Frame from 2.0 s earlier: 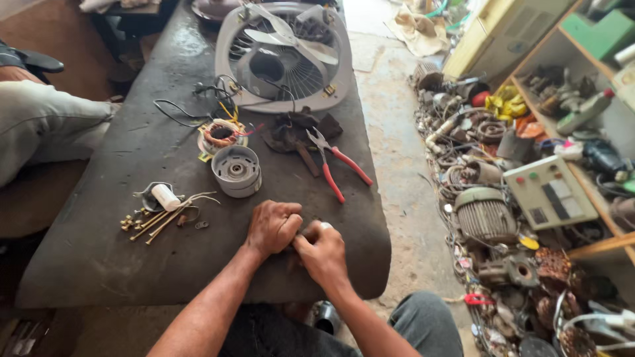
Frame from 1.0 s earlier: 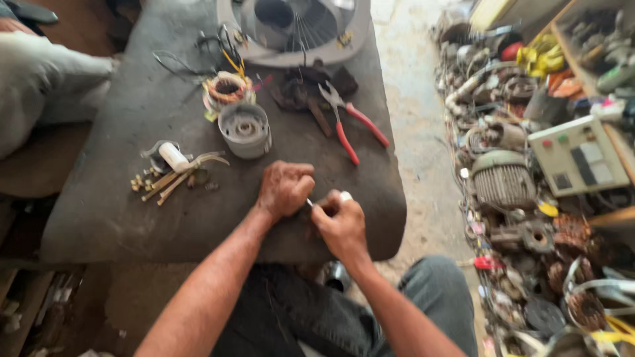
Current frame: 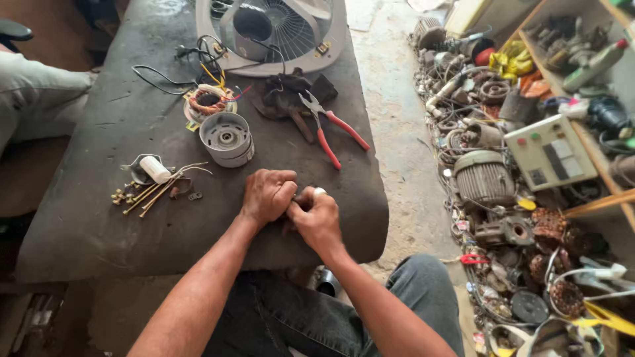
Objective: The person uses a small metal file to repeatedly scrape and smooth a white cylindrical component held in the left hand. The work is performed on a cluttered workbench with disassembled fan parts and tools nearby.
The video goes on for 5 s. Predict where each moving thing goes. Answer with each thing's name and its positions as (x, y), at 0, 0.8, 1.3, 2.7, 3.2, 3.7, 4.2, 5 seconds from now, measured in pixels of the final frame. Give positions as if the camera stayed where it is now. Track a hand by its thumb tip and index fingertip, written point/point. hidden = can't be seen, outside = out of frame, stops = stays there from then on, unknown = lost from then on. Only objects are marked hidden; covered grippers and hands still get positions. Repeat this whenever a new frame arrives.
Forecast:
folded brown sandpaper piece: (303, 201) (306, 203) (308, 214) (296, 222) (297, 223) (292, 222) (306, 216) (300, 207)

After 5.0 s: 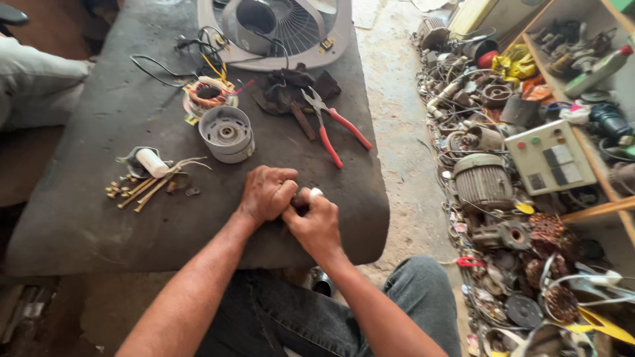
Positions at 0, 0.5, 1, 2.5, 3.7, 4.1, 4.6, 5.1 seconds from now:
motor rotor with shiny shaft: hidden hidden hidden (296, 206) hidden (295, 213) (291, 216) (287, 218)
folded brown sandpaper piece: (300, 204) (290, 218) (299, 206) (312, 214) (292, 220) (339, 223) (344, 216) (318, 168)
left hand: (293, 182)/(287, 188) (293, 182)/(286, 188) (292, 183)/(286, 188) (296, 181)/(291, 185) (295, 184)/(288, 189) (293, 191)/(283, 196) (286, 205)/(284, 205) (279, 211)/(280, 207)
right hand: (291, 208)/(298, 210) (298, 204)/(300, 210) (290, 210)/(299, 213) (296, 208)/(302, 211) (297, 213)/(301, 219) (347, 219)/(350, 219) (353, 213)/(358, 209) (324, 172)/(327, 169)

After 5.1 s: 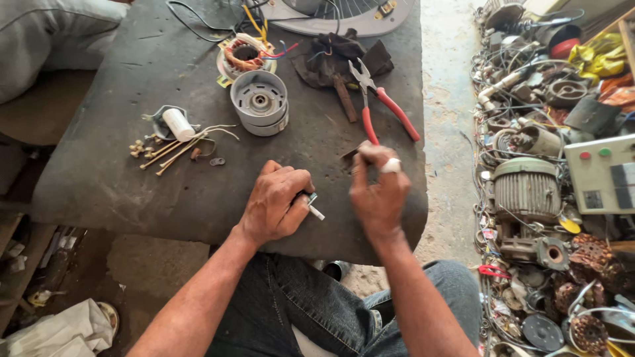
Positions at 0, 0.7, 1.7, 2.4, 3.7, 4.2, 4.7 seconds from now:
folded brown sandpaper piece: (353, 155) hidden (320, 220) hidden (313, 222) (322, 218) hidden
left hand: (305, 196)/(306, 192) (312, 186)/(305, 190) (318, 169)/(305, 188) stops
right hand: (360, 160)/(364, 157) (317, 222)/(319, 215) (325, 215)/(327, 215) (321, 210)/(329, 209) (323, 213)/(327, 218) (314, 216)/(320, 218) (318, 210)/(323, 209)

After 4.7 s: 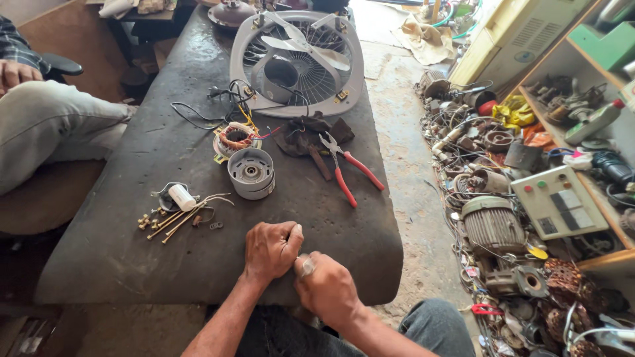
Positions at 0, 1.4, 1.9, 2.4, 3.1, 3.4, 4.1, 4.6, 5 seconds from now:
folded brown sandpaper piece: hidden (302, 282) (300, 281) (303, 278) (308, 274) (310, 274) (314, 276) (311, 273) (344, 270)
left hand: (299, 225)/(290, 240) (298, 226)/(290, 241) (299, 226)/(290, 240) (299, 227)/(290, 241) (301, 227)/(292, 242) (302, 228)/(294, 241) (309, 227)/(304, 237) stops
right hand: (304, 262)/(309, 261) (305, 271)/(309, 270) (309, 266)/(314, 265) (300, 267)/(304, 266) (299, 274)/(307, 270) (299, 274)/(304, 270) (302, 274)/(306, 270) (305, 272)/(310, 271) (350, 260)/(351, 261)

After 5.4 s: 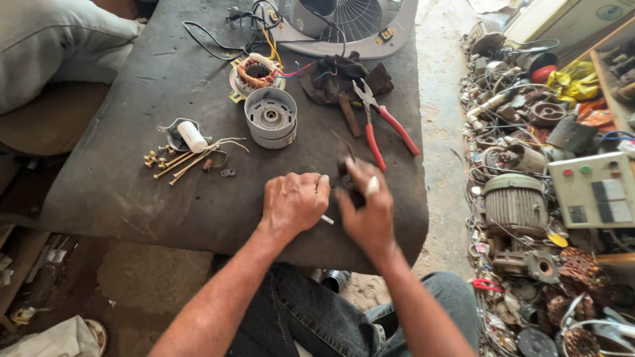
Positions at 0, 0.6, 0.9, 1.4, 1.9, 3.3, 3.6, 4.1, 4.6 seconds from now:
folded brown sandpaper piece: (345, 164) (366, 188) (366, 188) (366, 188) (366, 188) (366, 188) (353, 181) (325, 227) (330, 233)
left hand: (325, 176)/(317, 189) (318, 176)/(313, 192) (314, 179)/(308, 198) (313, 187)/(305, 208) (312, 191)/(303, 214) (320, 173)/(312, 187) (332, 173)/(325, 178) (338, 177)/(332, 179) (331, 174)/(321, 189)
right hand: (342, 188)/(351, 157) (325, 226)/(328, 213) (319, 214)/(324, 216) (331, 235)/(337, 224) (328, 236)/(328, 231) (347, 222)/(345, 214) (356, 186)/(357, 174) (319, 227)/(323, 221) (322, 225)/(325, 219)

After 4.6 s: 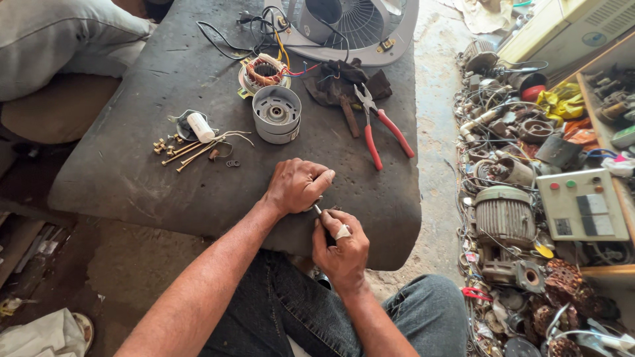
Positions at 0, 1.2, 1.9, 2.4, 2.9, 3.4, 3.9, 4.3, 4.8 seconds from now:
folded brown sandpaper piece: (327, 226) hidden (329, 229) (326, 217) (324, 223) (321, 228) (331, 213) (323, 230) (337, 213)
right hand: (320, 219)/(323, 214) (324, 213)/(329, 208) (330, 207)/(336, 206) (329, 209)/(335, 208) (322, 214)/(331, 211) stops

